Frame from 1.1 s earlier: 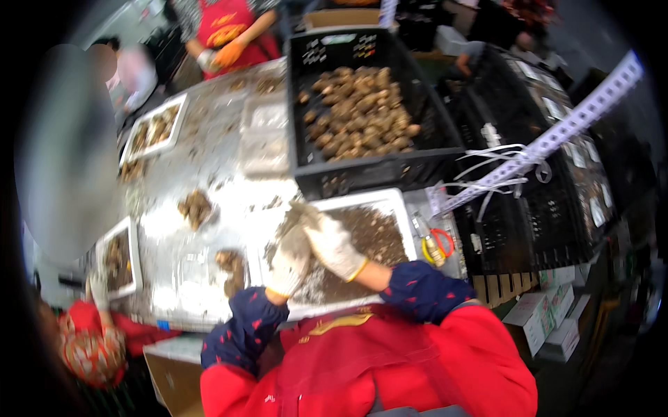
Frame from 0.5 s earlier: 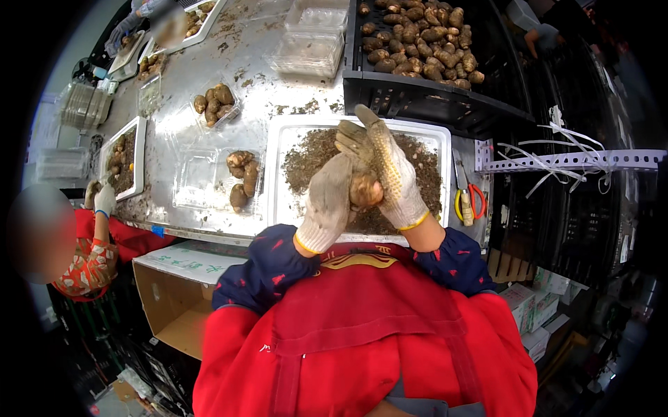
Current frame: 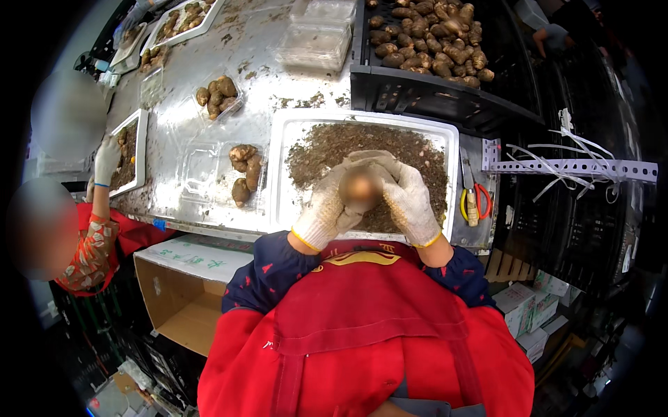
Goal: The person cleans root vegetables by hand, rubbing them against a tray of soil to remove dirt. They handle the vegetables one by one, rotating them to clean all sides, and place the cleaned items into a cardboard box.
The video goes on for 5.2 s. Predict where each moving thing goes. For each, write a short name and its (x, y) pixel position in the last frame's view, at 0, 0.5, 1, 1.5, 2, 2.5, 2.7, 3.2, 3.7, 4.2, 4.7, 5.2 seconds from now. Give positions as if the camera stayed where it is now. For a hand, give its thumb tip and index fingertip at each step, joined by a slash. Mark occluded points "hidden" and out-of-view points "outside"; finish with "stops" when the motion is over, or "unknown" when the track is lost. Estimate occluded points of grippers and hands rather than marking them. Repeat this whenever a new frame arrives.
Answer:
brown taro root: (360, 188) (283, 185) (225, 178) (225, 178) (223, 157) (174, 139) (188, 94) stops
open clear clamshell with taros: (232, 174) (232, 174) (232, 174) (232, 174) (231, 156) (179, 136) (193, 93) stops
clear plastic clamshell stack: hidden hidden hidden (190, 275) (190, 275) (190, 275) (190, 275) (190, 275) (224, 253) (213, 257) (145, 295) (168, 196)
left hand: (344, 163)/(360, 178) (268, 178)/(290, 179) (271, 198)/(289, 192) (248, 210)/(256, 213) (250, 162)/(264, 170) (205, 135)/(205, 130) (244, 89)/(242, 85) (132, 303)/(144, 290) (229, 259)/(230, 257) (217, 263)/(213, 261) (154, 309)/(149, 301) (161, 199)/(164, 196)
right hand: (370, 175)/(356, 163) (390, 184)/(386, 175) (376, 207)/(372, 200) (366, 213)/(366, 206) (369, 211)/(364, 205) (368, 217)/(361, 212) (372, 214)/(365, 207) (318, 220)/(320, 218) (262, 224)/(254, 224) (264, 224)/(262, 222) (266, 223)/(268, 221) (262, 225)/(263, 225)

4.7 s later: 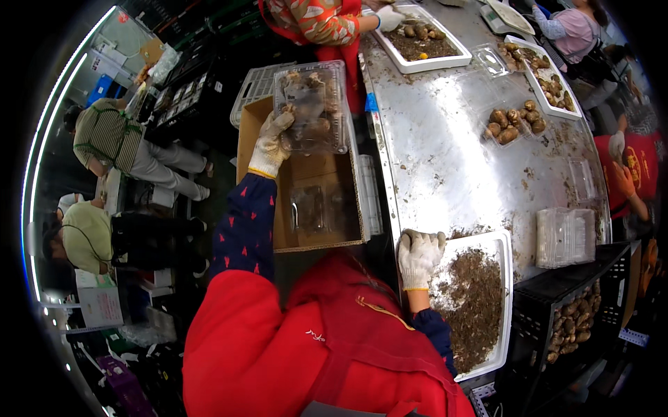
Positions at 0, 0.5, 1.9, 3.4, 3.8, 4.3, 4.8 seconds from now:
clear plastic clamshell stack: (310, 107) (419, 125) (412, 131) stops
clear plastic clamshell stack: (309, 208) hidden (313, 219) (429, 106) stops
clear plastic clamshell container: (340, 208) (340, 208) (340, 208) (340, 208) (345, 207) (328, 167) (401, 113)
left hand: (289, 116)/(294, 106) (411, 112)/(412, 112) (305, 218)/(307, 211) (314, 129)/(317, 143) (347, 212)/(349, 203) (328, 165)/(329, 164) (368, 116)/(374, 99)

